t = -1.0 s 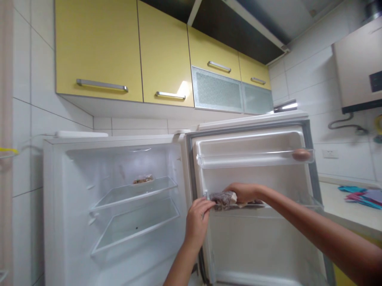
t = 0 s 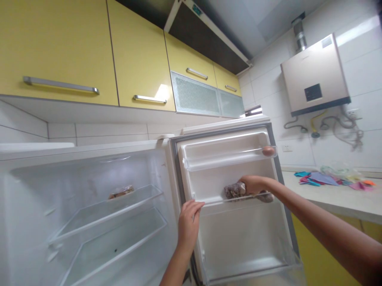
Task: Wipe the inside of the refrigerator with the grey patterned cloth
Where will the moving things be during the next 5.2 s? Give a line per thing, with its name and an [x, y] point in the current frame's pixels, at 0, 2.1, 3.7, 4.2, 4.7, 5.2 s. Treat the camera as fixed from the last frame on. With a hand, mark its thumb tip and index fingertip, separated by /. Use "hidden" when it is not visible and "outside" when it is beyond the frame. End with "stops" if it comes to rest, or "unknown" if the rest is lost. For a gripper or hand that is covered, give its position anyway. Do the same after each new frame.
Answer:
grey patterned cloth: [236, 191] [222, 190] [246, 174] [201, 181] [205, 190] [249, 184]
right hand: [249, 196]/[240, 194] [230, 195]/[221, 191] [243, 176]/[252, 165] [201, 190]/[206, 171] [213, 192]/[204, 191] [257, 182]/[252, 183]

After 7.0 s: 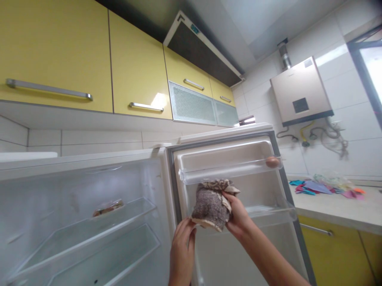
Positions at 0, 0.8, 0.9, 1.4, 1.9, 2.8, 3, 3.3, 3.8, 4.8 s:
grey patterned cloth: [213, 204] [279, 161] [256, 165] [193, 166] [204, 180] [272, 168] [265, 169] [230, 176] [204, 176] [248, 160]
left hand: [193, 230]/[197, 222] [187, 181]/[184, 167] [187, 180]/[187, 169] [188, 182]/[193, 170] [205, 179]/[199, 166] [278, 171]/[264, 159] [272, 171]/[254, 160] [240, 174]/[226, 167] [206, 169]/[202, 170] [245, 160]/[243, 157]
right hand: [219, 192]/[215, 192] [263, 182]/[268, 164] [239, 186]/[240, 166] [198, 197]/[185, 187] [275, 155]/[271, 144] [286, 164]/[276, 165] [285, 159]/[273, 156] [278, 159]/[272, 156] stops

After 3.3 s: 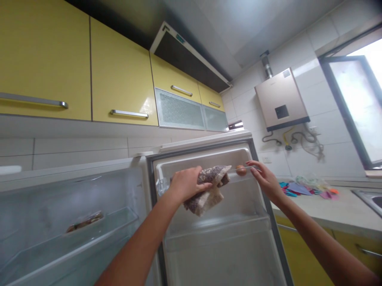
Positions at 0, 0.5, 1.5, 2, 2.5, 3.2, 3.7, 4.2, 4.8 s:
grey patterned cloth: [206, 187] [180, 188] [226, 169] [236, 162] [205, 168] [190, 175] [240, 163] [190, 174] [121, 181]
left hand: [215, 185]/[203, 177] [181, 182]/[180, 181] [223, 169]/[222, 166] [231, 159]/[229, 156] [201, 164]/[198, 161] [187, 170]/[184, 165] [235, 158]/[227, 154] [192, 175]/[185, 171] [126, 187]/[122, 182]

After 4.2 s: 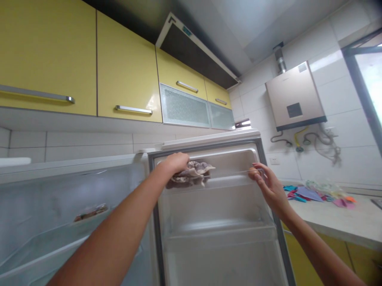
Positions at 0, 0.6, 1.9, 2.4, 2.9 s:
grey patterned cloth: [192, 173] [121, 179] [248, 185] [172, 197] [172, 183]
left hand: [193, 174]/[187, 170] [124, 185]/[122, 179] [254, 177]/[254, 176] [184, 186]/[174, 182] [181, 189]/[176, 178]
right hand: [257, 176]/[255, 166] [257, 176]/[255, 166] [270, 172]/[256, 166] [268, 174]/[256, 167] [266, 174]/[256, 166]

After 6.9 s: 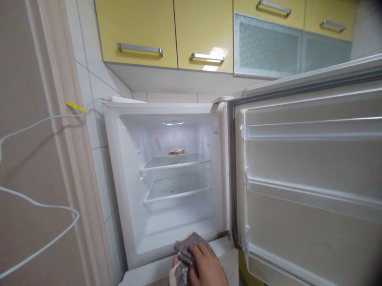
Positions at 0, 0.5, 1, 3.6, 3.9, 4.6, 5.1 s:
grey patterned cloth: [187, 254] [188, 252] [191, 227] [173, 227] [166, 222] [181, 222] [158, 240]
right hand: [193, 272]/[186, 248] [180, 269]/[173, 252] [192, 225]/[190, 222] [173, 247]/[166, 229] [162, 234]/[158, 223] [183, 224]/[177, 219] [149, 254]/[144, 247]

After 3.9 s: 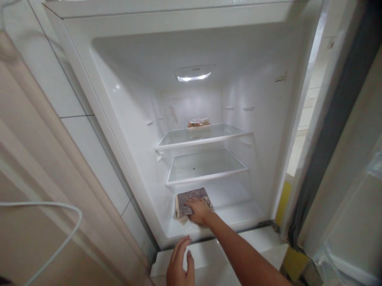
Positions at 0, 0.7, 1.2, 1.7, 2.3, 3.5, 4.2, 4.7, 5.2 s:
grey patterned cloth: [192, 204] [211, 207] [186, 224] [238, 204] [192, 214] [228, 191] [220, 174] [222, 192] [220, 196]
left hand: [186, 252]/[191, 242] [205, 260]/[214, 253] [195, 250]/[202, 242] [183, 236]/[185, 226] [182, 233]/[183, 221] [187, 227]/[189, 213] [184, 230]/[189, 215] [184, 225]/[188, 213] [185, 225]/[188, 213]
right hand: [189, 217]/[183, 205] [214, 211]/[205, 203] [178, 241]/[171, 231] [230, 213]/[232, 199] [178, 224]/[175, 218] [220, 194]/[222, 184] [216, 179]/[216, 173] [215, 196]/[216, 185] [213, 206]/[211, 194]

